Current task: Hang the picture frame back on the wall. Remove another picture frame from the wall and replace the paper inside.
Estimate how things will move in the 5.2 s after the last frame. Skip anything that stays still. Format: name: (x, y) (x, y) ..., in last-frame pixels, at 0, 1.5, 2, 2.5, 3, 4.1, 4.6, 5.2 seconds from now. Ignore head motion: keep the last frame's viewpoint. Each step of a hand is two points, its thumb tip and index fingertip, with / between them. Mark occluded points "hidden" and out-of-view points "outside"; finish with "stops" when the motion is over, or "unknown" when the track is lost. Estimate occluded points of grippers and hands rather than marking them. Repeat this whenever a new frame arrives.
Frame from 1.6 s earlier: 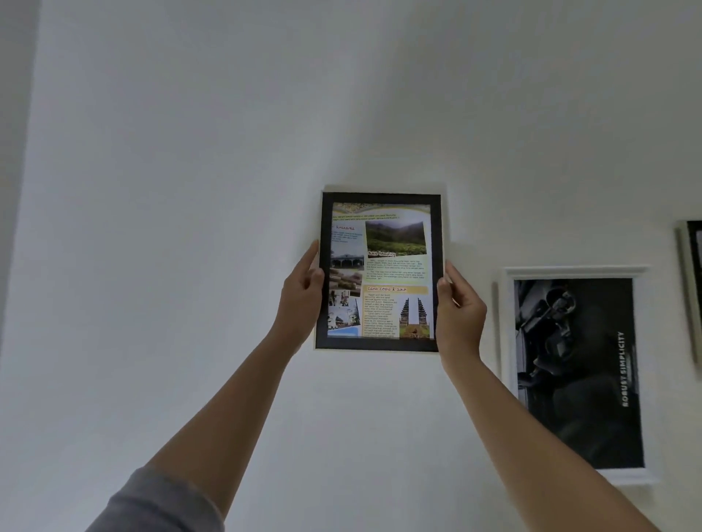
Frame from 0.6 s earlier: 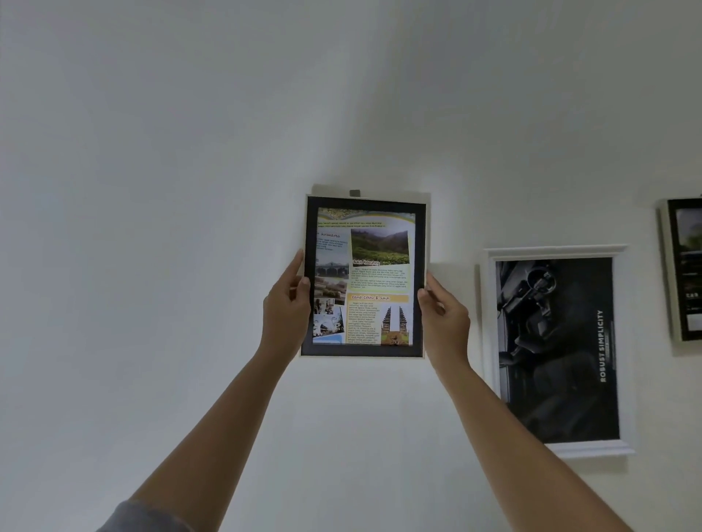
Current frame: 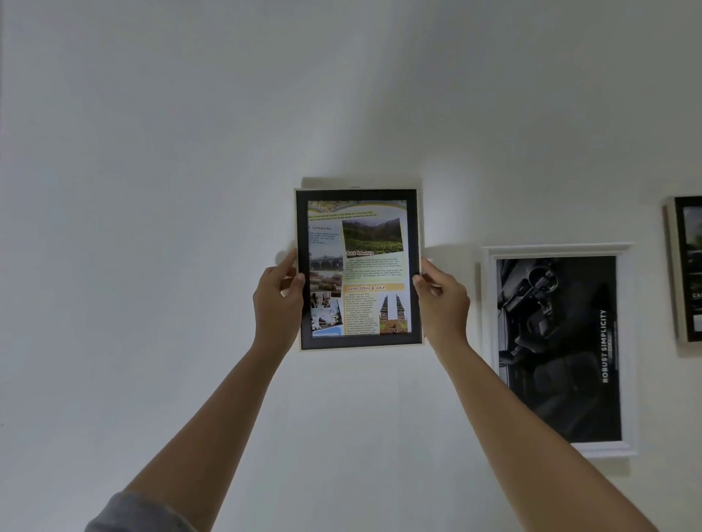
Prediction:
black picture frame with gray back: (688, 269) (688, 269) (688, 269) (688, 269) (688, 269) outside outside outside
left hand: (299, 272)/(295, 244) (290, 287)/(287, 264) (290, 274)/(287, 259) (500, 250)/(493, 235) outside outside outside/(662, 520) outside
right hand: (419, 277)/(424, 257) (416, 294)/(416, 281) (432, 291)/(429, 277) (617, 276)/(612, 264) outside outside outside outside

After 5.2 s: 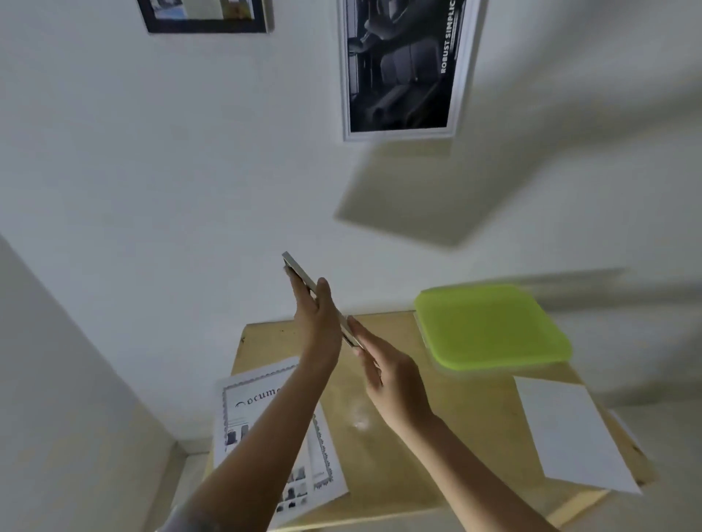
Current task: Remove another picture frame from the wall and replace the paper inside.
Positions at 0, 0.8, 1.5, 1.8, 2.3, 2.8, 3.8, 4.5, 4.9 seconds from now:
black picture frame with gray back: (320, 299) (371, 414) (387, 427) (391, 431) stops
brown frame backing board: hidden (371, 412) (387, 428) (391, 432) stops
left hand: (320, 278)/(289, 255) (319, 371)/(318, 358) (343, 422)/(337, 401) (348, 425)/(341, 409) (360, 424)/(348, 414) (353, 424)/(350, 434) (351, 423)/(351, 425) (354, 426)/(349, 417) (356, 453)/(346, 425)
right hand: (357, 349)/(349, 317) (414, 402)/(406, 390) (427, 422)/(429, 408) (432, 426)/(436, 410) (424, 416)/(431, 417) (431, 418)/(435, 430) (429, 416)/(433, 425) (425, 418)/(432, 404) (398, 494)/(396, 469)

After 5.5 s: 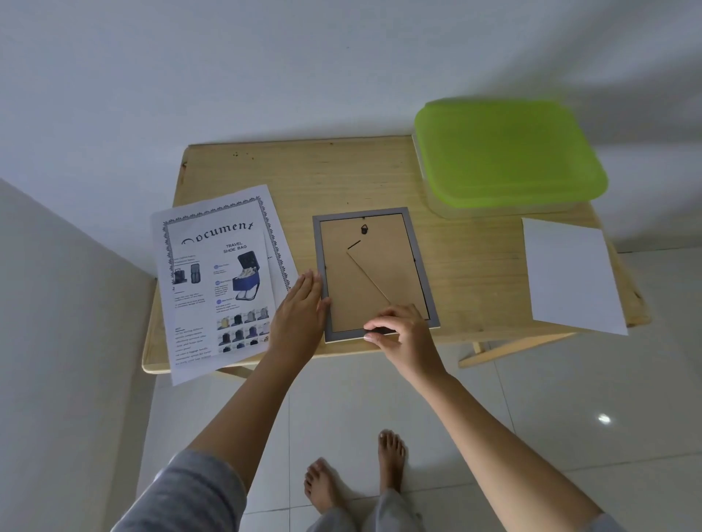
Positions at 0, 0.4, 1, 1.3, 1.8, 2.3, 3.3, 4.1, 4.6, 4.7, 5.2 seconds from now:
brown frame backing board: (372, 273) (372, 273) (372, 273) (372, 273) (372, 273) (372, 273) (372, 273) (370, 270) (366, 256) (376, 244) (472, 289)
right hand: (365, 334)/(365, 326) (365, 337)/(366, 327) (366, 338)/(368, 325) (371, 323)/(369, 314) (369, 216)/(366, 209) (365, 217)/(362, 216) (368, 213)/(363, 215) (359, 267)/(377, 247) (359, 252)/(374, 235) (372, 244)/(387, 225) (463, 287)/(474, 281)

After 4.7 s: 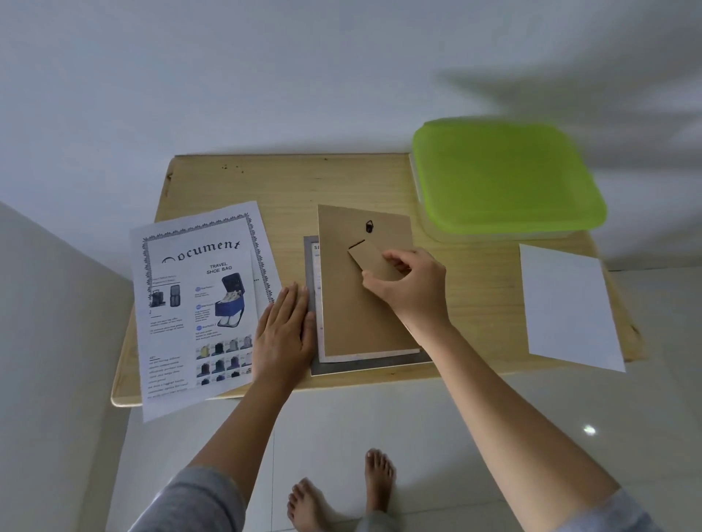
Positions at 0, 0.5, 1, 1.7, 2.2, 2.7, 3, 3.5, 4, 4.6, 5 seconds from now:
brown frame backing board: (369, 280) (462, 325) (466, 310) (469, 304) stops
car brochure with specification table: hidden (362, 302) (362, 302) (362, 302) (362, 302) (360, 302) (359, 299) (357, 303) (446, 306) (567, 304) (563, 301)
right hand: (364, 273)/(381, 253) (458, 318)/(469, 311) (461, 301)/(474, 286) (447, 312)/(452, 295) (433, 307)/(441, 286) (344, 335)/(396, 298) (345, 337)/(389, 300) (367, 336)/(394, 310) (500, 321)/(509, 306) (606, 351)/(618, 347) (589, 354)/(598, 345)

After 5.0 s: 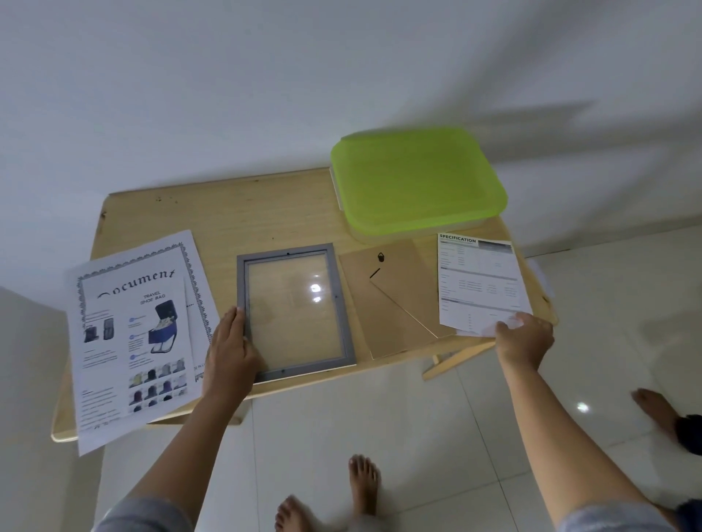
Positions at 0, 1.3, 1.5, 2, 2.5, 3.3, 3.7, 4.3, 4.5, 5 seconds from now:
brown frame backing board: (395, 297) (395, 297) (395, 297) (395, 297) (395, 297) (395, 297) (395, 297) (390, 297) (392, 298) (351, 299)
travel shoe bag flyer: (135, 352) (137, 349) (121, 340) (97, 264) (246, 292) (291, 313) stops
left hand: (245, 336)/(239, 307) (110, 407)/(80, 387) (114, 392)/(86, 374) (76, 254)/(48, 224) (182, 267)/(174, 242) (242, 305)/(237, 289) (242, 316)/(239, 298) (243, 322)/(239, 302) stops
right hand: (504, 327)/(513, 318) (171, 349)/(181, 332) (155, 335)/(156, 318) (124, 319)/(113, 289) (278, 297)/(291, 272) (275, 330)/(280, 299) (279, 334)/(277, 299) (379, 291)/(389, 273) (389, 292)/(394, 278) (351, 289)/(355, 280)

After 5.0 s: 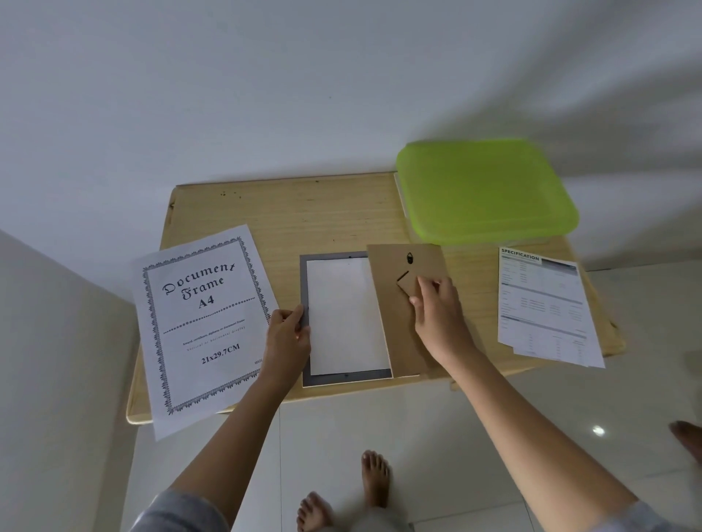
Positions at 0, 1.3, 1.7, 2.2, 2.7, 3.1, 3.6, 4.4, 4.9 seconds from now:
brown frame backing board: (419, 309) (354, 314) (354, 315) (355, 314) (355, 313) (355, 313) (356, 313) (357, 314) (354, 318)
left hand: (306, 322)/(303, 304) (303, 327)/(301, 303) (302, 327)/(303, 304) (304, 307)/(299, 298) (310, 304)/(302, 298) (314, 306)/(303, 300) (316, 306)/(302, 303) (311, 305)/(302, 300) (305, 326)/(304, 314)
right hand: (418, 299)/(420, 290) (342, 303)/(353, 290) (357, 329)/(362, 308) (403, 298)/(408, 286) (398, 301)/(403, 287) (394, 301)/(401, 287) (391, 302)/(401, 289) (388, 305)/(403, 290) (339, 376)/(403, 314)

